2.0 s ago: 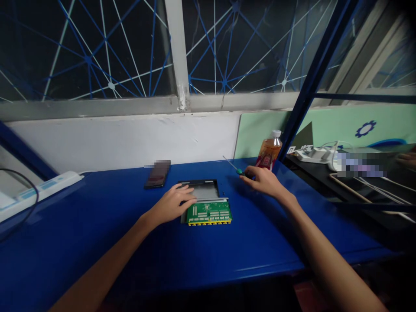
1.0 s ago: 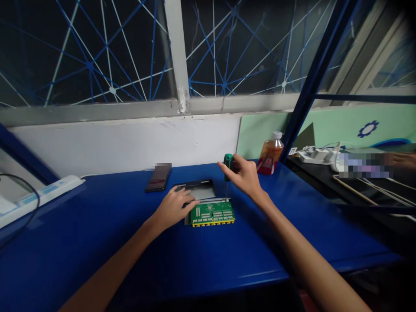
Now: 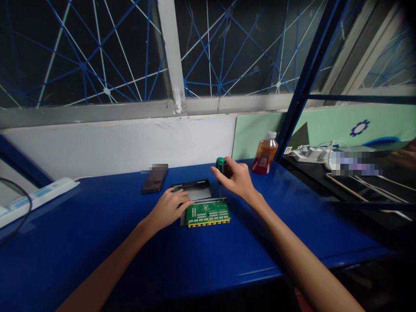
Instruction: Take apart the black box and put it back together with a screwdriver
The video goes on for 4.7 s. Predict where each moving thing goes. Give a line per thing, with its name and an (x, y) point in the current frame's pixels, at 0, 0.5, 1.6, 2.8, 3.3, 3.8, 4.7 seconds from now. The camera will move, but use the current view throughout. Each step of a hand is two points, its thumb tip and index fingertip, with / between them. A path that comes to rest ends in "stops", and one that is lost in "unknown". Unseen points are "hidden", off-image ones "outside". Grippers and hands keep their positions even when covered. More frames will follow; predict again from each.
left hand: (192, 202)/(194, 204) (193, 201)/(196, 202) (221, 195)/(224, 194) (221, 198)/(224, 197) stops
right hand: (214, 169)/(228, 175) (214, 173)/(218, 173) (209, 176)/(216, 175) (208, 180)/(209, 174) (207, 181)/(209, 175) (207, 180)/(208, 174) (208, 180)/(210, 177)

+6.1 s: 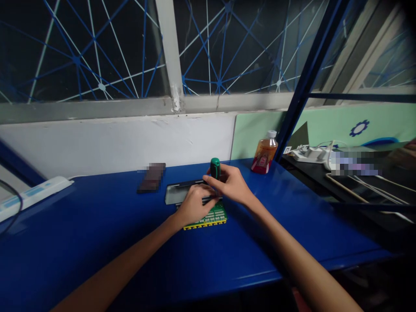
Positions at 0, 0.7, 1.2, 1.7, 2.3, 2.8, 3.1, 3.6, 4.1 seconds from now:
green and black screwdriver: (215, 172) (216, 173) (218, 174) (218, 173) (219, 173) (216, 173) (212, 173) (218, 169) (224, 164)
right hand: (205, 178)/(208, 178) (204, 179)/(208, 179) (206, 178)/(208, 178) (206, 179)/(207, 180) (207, 179)/(208, 182) (206, 180)/(211, 183) (204, 181)/(214, 186) (208, 177)/(217, 183) (214, 169)/(221, 176)

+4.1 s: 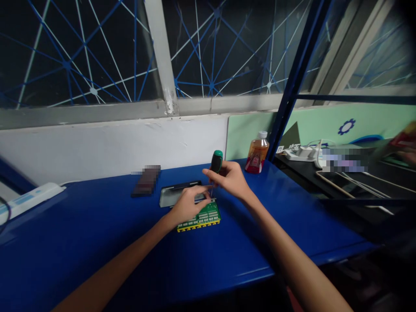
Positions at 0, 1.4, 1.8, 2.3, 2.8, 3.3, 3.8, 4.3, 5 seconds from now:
green and black screwdriver: (216, 165) (209, 171) (201, 178) (200, 181) (202, 182) (200, 185) (199, 187) (192, 186) (202, 186)
left hand: (210, 199)/(214, 196) (188, 195)/(191, 190) (194, 209)/(199, 208) (198, 212)/(204, 214) (198, 212)/(203, 216) (198, 213)/(203, 216) (200, 215)/(203, 214) (200, 214)/(197, 215) (201, 213)/(202, 213)
right hand: (206, 170)/(213, 177) (199, 176)/(205, 188) (189, 188)/(198, 197) (190, 192)/(198, 198) (190, 192)/(200, 199) (188, 195)/(201, 202) (186, 198)/(198, 202) (185, 200)/(194, 198) (186, 197)/(189, 189)

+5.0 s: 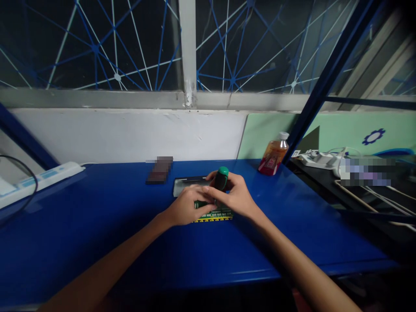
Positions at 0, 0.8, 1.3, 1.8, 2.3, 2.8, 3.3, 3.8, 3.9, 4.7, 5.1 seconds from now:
green and black screwdriver: (220, 180) (221, 180) (219, 179) (220, 180) (223, 181) (218, 177) (221, 175) (221, 174) (222, 173) stops
right hand: (205, 189)/(207, 182) (206, 188)/(207, 180) (206, 190)/(206, 181) (206, 190)/(206, 181) (205, 189)/(206, 183) (205, 187)/(206, 182) (208, 183)/(211, 181) (210, 179)/(214, 182) stops

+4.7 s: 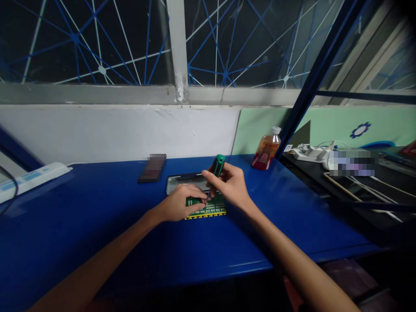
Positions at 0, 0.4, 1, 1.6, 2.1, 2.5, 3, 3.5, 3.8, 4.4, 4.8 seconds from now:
green and black screwdriver: (216, 168) (217, 168) (214, 171) (216, 170) (229, 160) (255, 152) (253, 155) (254, 155) (242, 156) (196, 166) (196, 168)
left hand: (206, 205)/(209, 207) (204, 204)/(209, 207) (208, 205)/(210, 207) (207, 203)/(211, 208) (207, 203)/(212, 201) (214, 200)/(215, 201) (230, 196)/(228, 199) (232, 191)/(236, 192) (198, 185)/(201, 186) (186, 192)/(190, 193) (188, 194)/(193, 194)
right hand: (204, 174)/(208, 177) (204, 174)/(208, 177) (202, 177)/(205, 178) (203, 176)/(206, 177) (219, 160)/(221, 166) (247, 147)/(248, 157) (248, 150)/(247, 159) (248, 150)/(247, 160) (234, 154)/(236, 162) (188, 168)/(195, 175) (187, 169)/(196, 177)

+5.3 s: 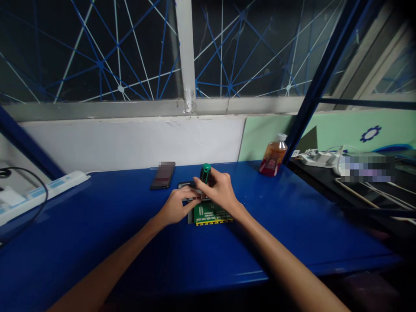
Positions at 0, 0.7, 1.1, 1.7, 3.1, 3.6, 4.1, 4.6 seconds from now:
green and black screwdriver: (205, 176) (201, 175) (200, 175) (200, 178) (196, 174) (198, 176) (194, 177) (193, 180)
right hand: (196, 179)/(207, 185) (193, 183)/(206, 187) (192, 184)/(205, 187) (191, 186)/(203, 188) (195, 179)/(196, 182) (191, 186)/(192, 186) (190, 189)/(192, 187) (191, 198)/(191, 188)

